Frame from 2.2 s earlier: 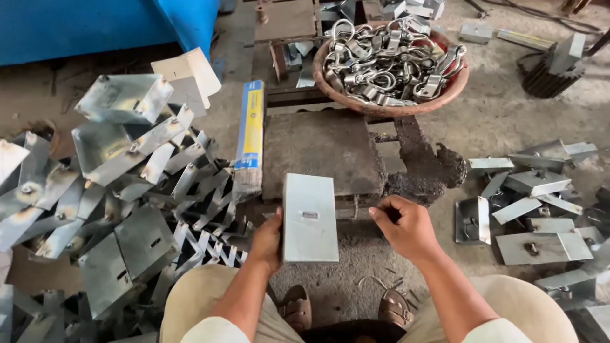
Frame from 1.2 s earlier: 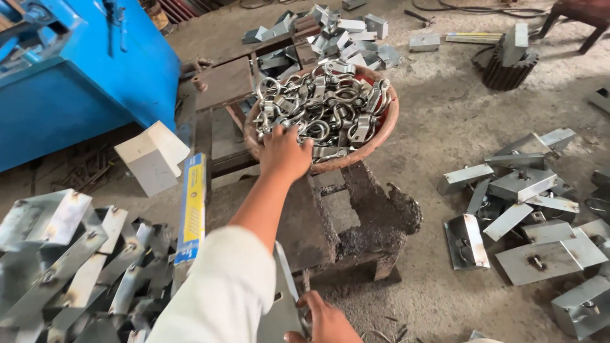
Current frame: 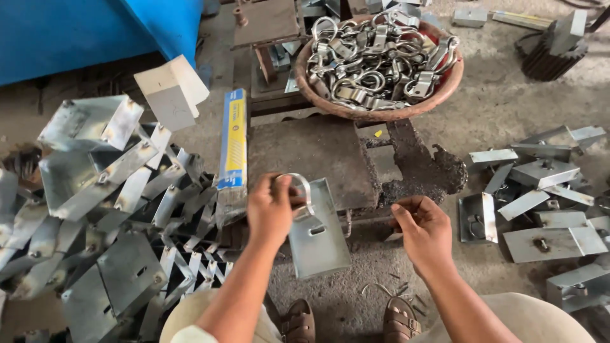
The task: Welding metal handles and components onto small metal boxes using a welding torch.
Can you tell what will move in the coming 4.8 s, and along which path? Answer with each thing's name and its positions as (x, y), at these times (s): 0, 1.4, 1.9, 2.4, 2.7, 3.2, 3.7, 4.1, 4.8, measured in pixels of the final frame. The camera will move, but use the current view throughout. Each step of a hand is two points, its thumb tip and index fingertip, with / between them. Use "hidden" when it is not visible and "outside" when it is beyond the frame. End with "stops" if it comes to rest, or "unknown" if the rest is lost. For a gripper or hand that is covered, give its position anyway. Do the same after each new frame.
metal ring handle with tab: (298, 195) (301, 165) (303, 158) stops
black welding electrode holder with rod: hidden hidden hidden (568, 236) (439, 221) (416, 233) (406, 242) (401, 241) (397, 241)
left hand: (287, 179)/(291, 180) (314, 224)/(303, 212) (305, 156)/(301, 152) (300, 157)/(299, 155) stops

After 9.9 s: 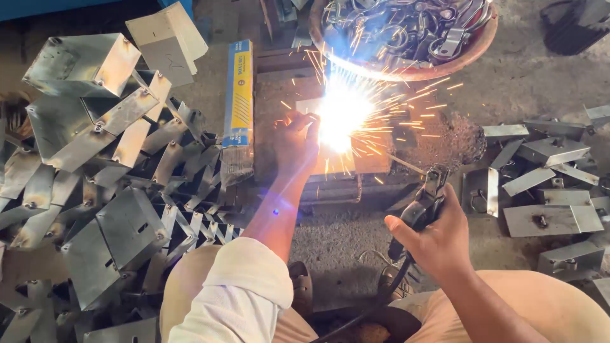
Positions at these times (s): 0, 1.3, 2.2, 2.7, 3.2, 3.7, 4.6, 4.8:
slotted sheet metal box: (328, 138) (329, 149) (324, 130) (323, 155) stops
metal ring handle with tab: hidden (324, 128) (318, 141) (314, 147) stops
black welding electrode holder with rod: (423, 207) (475, 210) (483, 215) (447, 215) (434, 213) (429, 212) stops
left hand: (317, 122)/(317, 120) (361, 182)/(304, 154) (288, 160)/(286, 135) (283, 192)/(271, 129) (284, 192)/(275, 134) stops
right hand: (390, 220)/(417, 202) (478, 184)/(493, 180) (483, 191)/(498, 186) (420, 224)/(441, 201) (410, 225)/(428, 199) (405, 224)/(427, 205) stops

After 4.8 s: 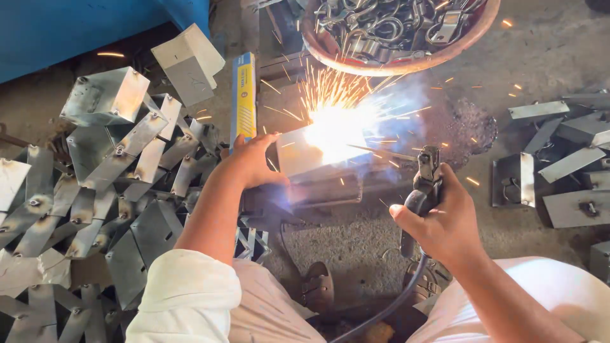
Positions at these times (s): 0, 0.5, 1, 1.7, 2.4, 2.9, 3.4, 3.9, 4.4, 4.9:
black welding electrode holder with rod: (422, 194) (433, 192) (429, 190) (439, 185) (436, 184) (445, 183) (444, 181) (441, 178) (442, 176) (437, 177)
right hand: (397, 209)/(421, 191) (403, 204)/(428, 181) (401, 202)/(422, 179) (414, 187)/(429, 170) (420, 189)/(434, 171) (423, 187)/(437, 170) (421, 185)/(434, 169) (418, 183)/(431, 167) (418, 180)/(434, 163) (413, 182)/(429, 165)

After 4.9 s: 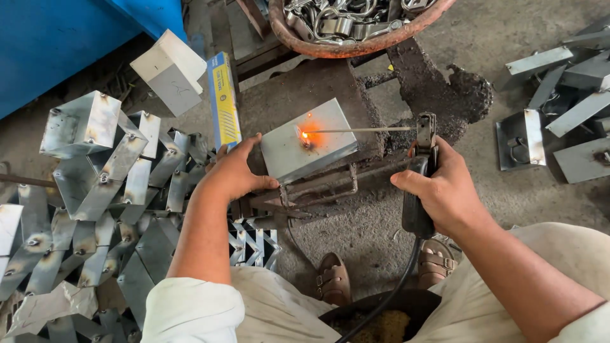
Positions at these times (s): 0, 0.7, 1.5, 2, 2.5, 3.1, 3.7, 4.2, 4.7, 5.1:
black welding electrode holder with rod: (421, 169) (429, 165) (447, 169) (307, 286) (297, 258) (287, 255) (309, 236) (301, 267) (307, 256) (308, 254)
left hand: (276, 190)/(256, 135) (277, 190)/(256, 135) (296, 207)/(261, 162) (365, 298)/(368, 277) (361, 303)/(360, 272) (361, 300)/(366, 268) (368, 303)/(358, 277) (363, 299)/(353, 277) (367, 299)/(356, 279) (363, 302)/(359, 274)
right hand: (397, 178)/(412, 157) (405, 170)/(421, 150) (450, 139)/(456, 129) (299, 305)/(309, 265) (286, 273)/(299, 244) (276, 270)/(290, 241) (290, 247)/(310, 223) (293, 280)/(298, 248) (297, 269)/(308, 238) (299, 266)/(308, 236)

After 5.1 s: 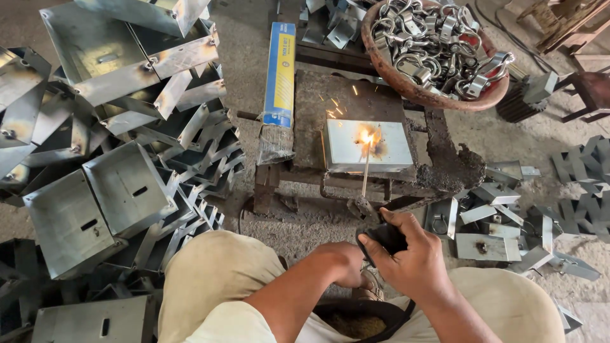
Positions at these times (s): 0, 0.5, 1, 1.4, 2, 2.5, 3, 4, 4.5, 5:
left hand: (371, 290)/(357, 269) (366, 287)/(360, 272) (370, 289)/(346, 280) (372, 290)/(349, 278) (371, 293)/(367, 266) (371, 292)/(361, 274) (369, 292)/(365, 269) stops

